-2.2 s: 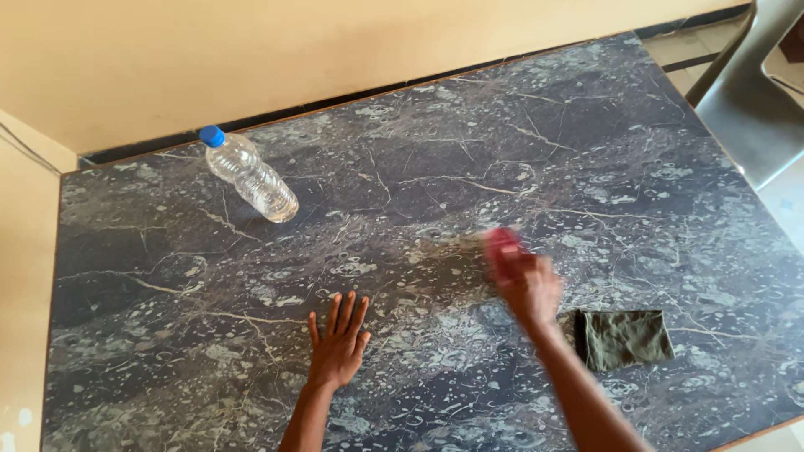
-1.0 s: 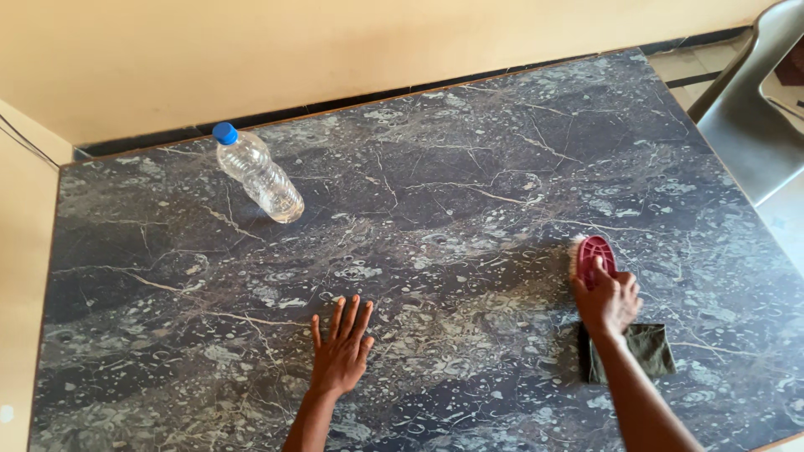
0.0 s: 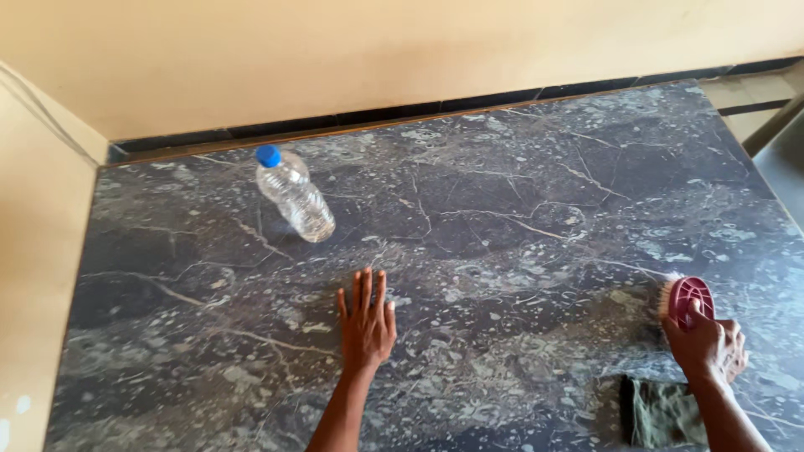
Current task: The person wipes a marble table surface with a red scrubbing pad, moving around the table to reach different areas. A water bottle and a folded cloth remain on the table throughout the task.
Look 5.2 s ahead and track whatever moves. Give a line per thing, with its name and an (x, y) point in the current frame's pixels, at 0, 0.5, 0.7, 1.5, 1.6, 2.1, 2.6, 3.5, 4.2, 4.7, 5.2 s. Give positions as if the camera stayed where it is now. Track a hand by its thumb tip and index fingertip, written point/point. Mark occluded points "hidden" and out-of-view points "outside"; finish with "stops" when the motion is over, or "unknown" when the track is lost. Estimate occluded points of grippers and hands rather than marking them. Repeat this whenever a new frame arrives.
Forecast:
red oval scrubbing brush: (690, 305) (409, 251) (422, 246) (452, 217) (408, 225) (576, 194) (395, 178) (354, 153) (439, 116) (377, 135) (463, 106)
left hand: (387, 299)/(377, 270) (366, 291)/(339, 264) (365, 289)/(342, 265) (371, 290)/(350, 261) (373, 283)/(355, 254) (371, 250)/(353, 223) (370, 247)/(353, 219) (366, 246)/(349, 217) (366, 244)/(345, 218) (359, 195)/(346, 172) (355, 184)/(340, 162)
right hand: (678, 289)/(686, 295) (420, 258)/(395, 240) (427, 256)/(419, 237) (445, 218)/(452, 216) (408, 242)/(404, 221) (564, 190)/(581, 204) (393, 188)/(397, 178) (352, 142)/(362, 149) (431, 122)/(439, 127) (376, 161)/(378, 139) (454, 126)/(462, 113)

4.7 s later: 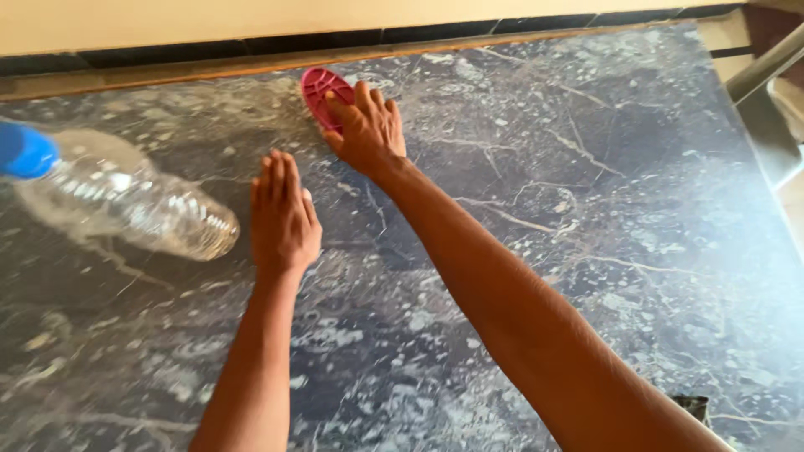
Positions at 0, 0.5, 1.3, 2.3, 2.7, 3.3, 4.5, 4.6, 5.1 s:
red oval scrubbing brush: (330, 100) (450, 63) (506, 267) outside outside outside outside outside outside
left hand: (304, 190)/(284, 155) (299, 174)/(274, 140) (351, 339)/(329, 299) outside outside outside outside outside outside
right hand: (330, 137)/(331, 106) (437, 92)/(448, 73) (493, 298)/(506, 259) outside outside outside outside outside outside

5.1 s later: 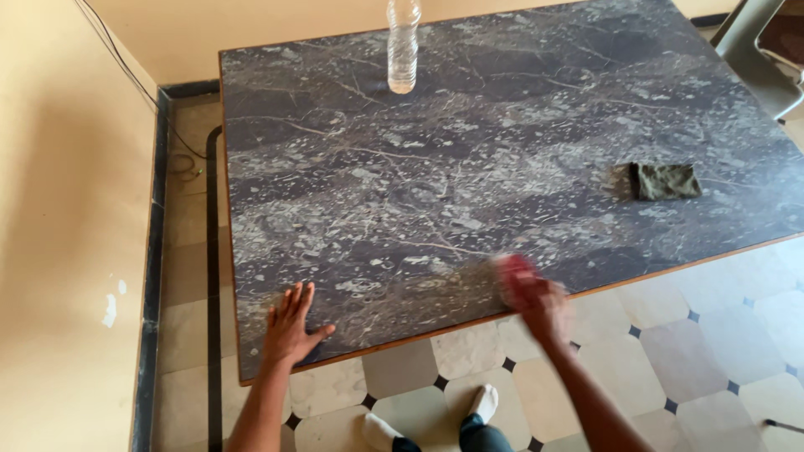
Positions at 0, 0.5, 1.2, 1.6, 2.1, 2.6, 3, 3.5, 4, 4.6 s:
red oval scrubbing brush: (518, 279) (358, 306) (411, 226) (445, 202) (402, 196) (494, 160) (343, 185) (482, 149) (333, 199) (420, 181)
left hand: (334, 328)/(309, 284) (327, 327)/(308, 285) (327, 323)/(309, 285) (326, 320)/(307, 286) (310, 285)/(305, 257) (296, 239)/(285, 216) stops
right hand: (514, 299)/(520, 280) (367, 318)/(363, 290) (408, 233)/(406, 225) (460, 205)/(453, 195) (399, 196)/(404, 198) (485, 161)/(492, 155) (352, 183)/(351, 176) (465, 149)/(477, 155) (337, 220)/(333, 195) (410, 204)/(416, 181)

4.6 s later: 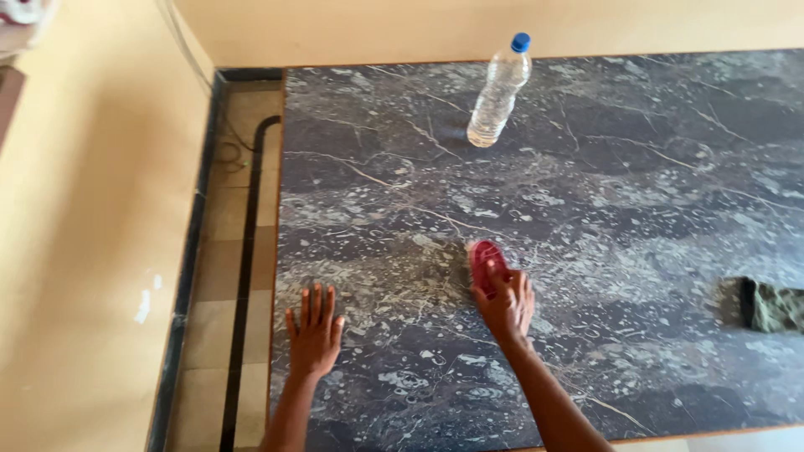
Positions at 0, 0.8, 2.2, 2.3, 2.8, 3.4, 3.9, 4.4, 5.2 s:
red oval scrubbing brush: (489, 267) (356, 346) (300, 258) (293, 273) outside outside (601, 412) (600, 378) (328, 378)
left hand: (341, 319)/(330, 289) (283, 439)/(254, 408) (243, 395)/(273, 396) (231, 382)/(264, 376) (267, 430)/(291, 400) (274, 423)/(300, 407) (357, 383)/(359, 344) (362, 386)/(364, 345) (321, 321)/(346, 295)
right hand: (473, 291)/(485, 268) (363, 372)/(355, 347) (290, 287)/(302, 258) (285, 300)/(296, 271) outside/(425, 448) outside (581, 424)/(603, 419) (579, 392)/(604, 392) (305, 403)/(332, 375)

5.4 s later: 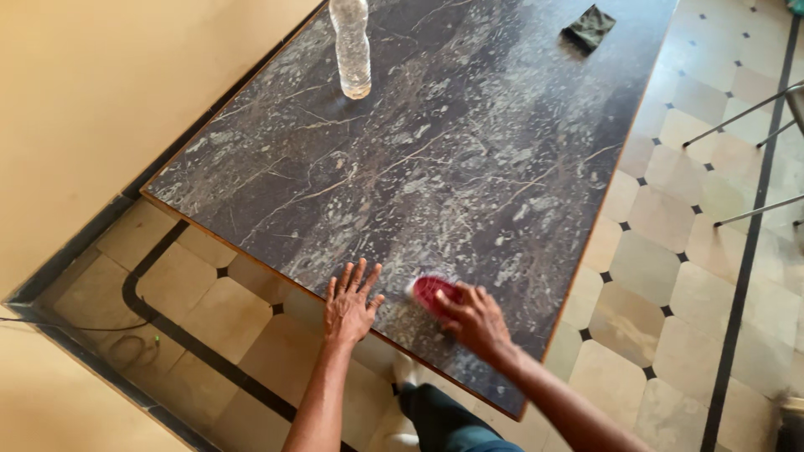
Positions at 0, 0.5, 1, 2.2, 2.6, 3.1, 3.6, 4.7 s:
red oval scrubbing brush: (437, 296) (449, 144) (339, 193) (368, 123) (395, 94) (328, 101) (326, 70) (295, 61)
left hand: (380, 295)/(376, 265) (294, 235)/(285, 206) (269, 195)/(261, 157) (251, 140)/(243, 112) (260, 139)/(253, 111) (293, 87)/(295, 62) (281, 80)/(279, 66) (249, 111)/(255, 130)
right hand: (445, 326)/(438, 293) (448, 165)/(449, 141) (350, 194)/(349, 174) (354, 140)/(370, 118) (381, 112)/(396, 93) (327, 110)/(334, 97) (318, 86)/(328, 68) (288, 77)/(294, 56)

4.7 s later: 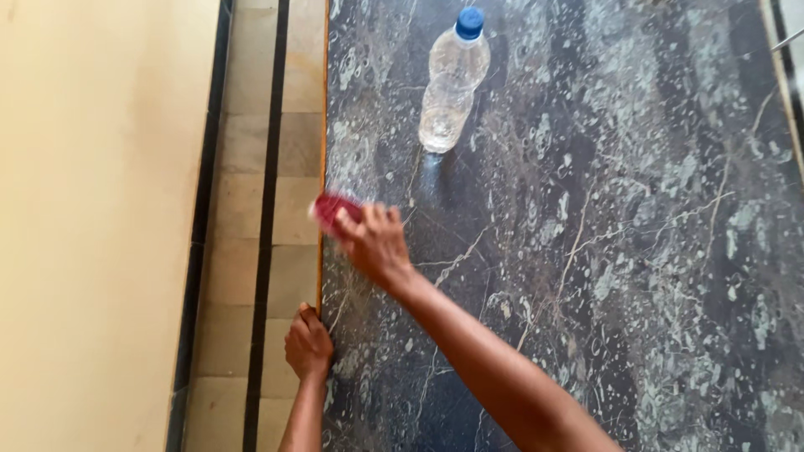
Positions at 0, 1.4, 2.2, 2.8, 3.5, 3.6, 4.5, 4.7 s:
red oval scrubbing brush: (340, 216) (627, 309) (574, 351) outside (357, 348) (327, 382) (522, 392) outside
left hand: (305, 300)/(314, 309) (328, 360)/(330, 367) (322, 385)/(324, 385) (319, 389)/(326, 382) (292, 417)/(293, 372) (291, 417)/(287, 373) (342, 429)/(340, 386) (326, 432)/(340, 392)
right hand: (342, 242)/(337, 212) (592, 321)/(621, 306) (567, 370)/(586, 357) outside/(400, 451) (340, 371)/(333, 358) (336, 393)/(321, 377) (515, 409)/(519, 394) outside

